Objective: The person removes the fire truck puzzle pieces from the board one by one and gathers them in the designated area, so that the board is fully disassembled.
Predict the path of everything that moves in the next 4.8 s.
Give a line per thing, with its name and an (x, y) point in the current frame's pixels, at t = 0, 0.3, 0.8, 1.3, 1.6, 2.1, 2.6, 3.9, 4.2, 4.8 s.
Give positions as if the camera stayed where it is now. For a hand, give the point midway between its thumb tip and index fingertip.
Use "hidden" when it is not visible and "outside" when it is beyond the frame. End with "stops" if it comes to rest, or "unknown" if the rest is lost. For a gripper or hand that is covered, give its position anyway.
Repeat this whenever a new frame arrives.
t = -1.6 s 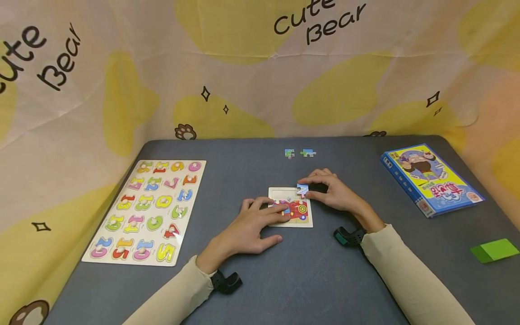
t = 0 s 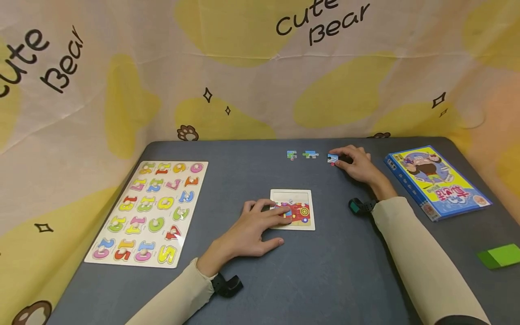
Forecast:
left hand: (285, 232) (285, 232) (285, 231) (285, 231) (285, 232) (285, 231) (285, 230) (272, 205) stops
right hand: (331, 157) (330, 152) (330, 154) (329, 154) (329, 152) (327, 154) (309, 167) (285, 195) (280, 203) (282, 205)

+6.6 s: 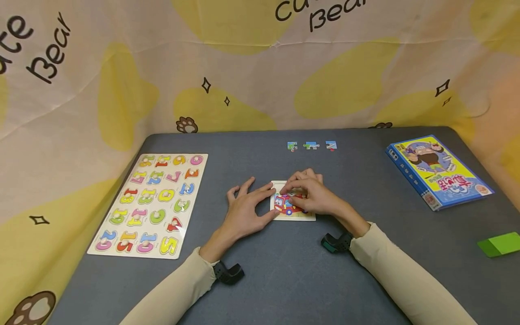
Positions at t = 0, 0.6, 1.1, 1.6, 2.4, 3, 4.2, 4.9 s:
pink and red truck front puzzle piece: (279, 200) (279, 200) (279, 200) (280, 199) (280, 200) (287, 191) (295, 164) (294, 163)
right hand: (283, 198) (282, 198) (282, 199) (281, 199) (278, 201) (284, 191) (292, 163) (295, 162)

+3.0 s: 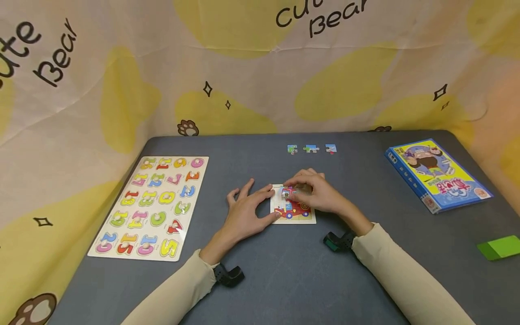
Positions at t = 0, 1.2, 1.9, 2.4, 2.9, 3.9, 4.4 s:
pink and red truck front puzzle piece: (287, 193) (295, 166) (294, 165) stops
right hand: (284, 193) (292, 166) (295, 165) (294, 162) (294, 162) (301, 175) (295, 184)

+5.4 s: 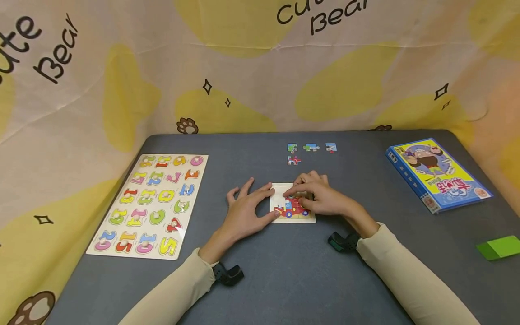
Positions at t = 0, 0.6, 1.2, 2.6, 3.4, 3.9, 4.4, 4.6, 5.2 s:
red center puzzle piece with blue window: (292, 203) (292, 203) (292, 203) (292, 203) (292, 203) (292, 202) (293, 198) (294, 196) (305, 182)
right hand: (290, 198) (290, 199) (290, 199) (287, 202) (287, 202) (287, 201) (288, 197) (289, 196) (301, 182)

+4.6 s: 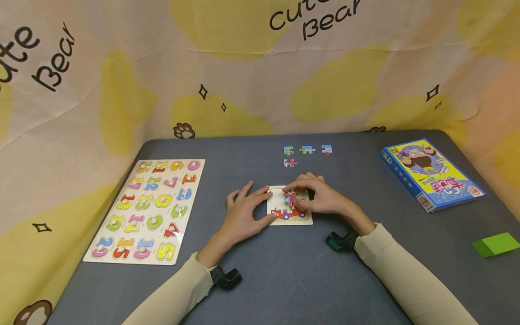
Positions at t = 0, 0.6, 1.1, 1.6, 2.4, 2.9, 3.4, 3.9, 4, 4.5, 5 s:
red center puzzle piece with blue window: (291, 198) (301, 184) (308, 176) (309, 167) (308, 165) stops
right hand: (286, 198) (297, 184) (305, 174) (305, 167) (309, 165) (309, 161) (309, 161) (306, 170) (304, 174) (297, 191) (295, 203)

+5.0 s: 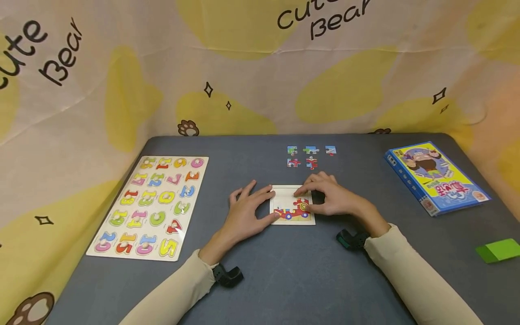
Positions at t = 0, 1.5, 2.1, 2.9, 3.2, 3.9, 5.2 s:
red puzzle piece with yellow hose reel: (305, 205) (305, 205) (304, 205) (304, 205) (304, 205) (313, 185) (331, 165)
right hand: (298, 204) (298, 208) (298, 208) (298, 207) (298, 206) (309, 187) (329, 164)

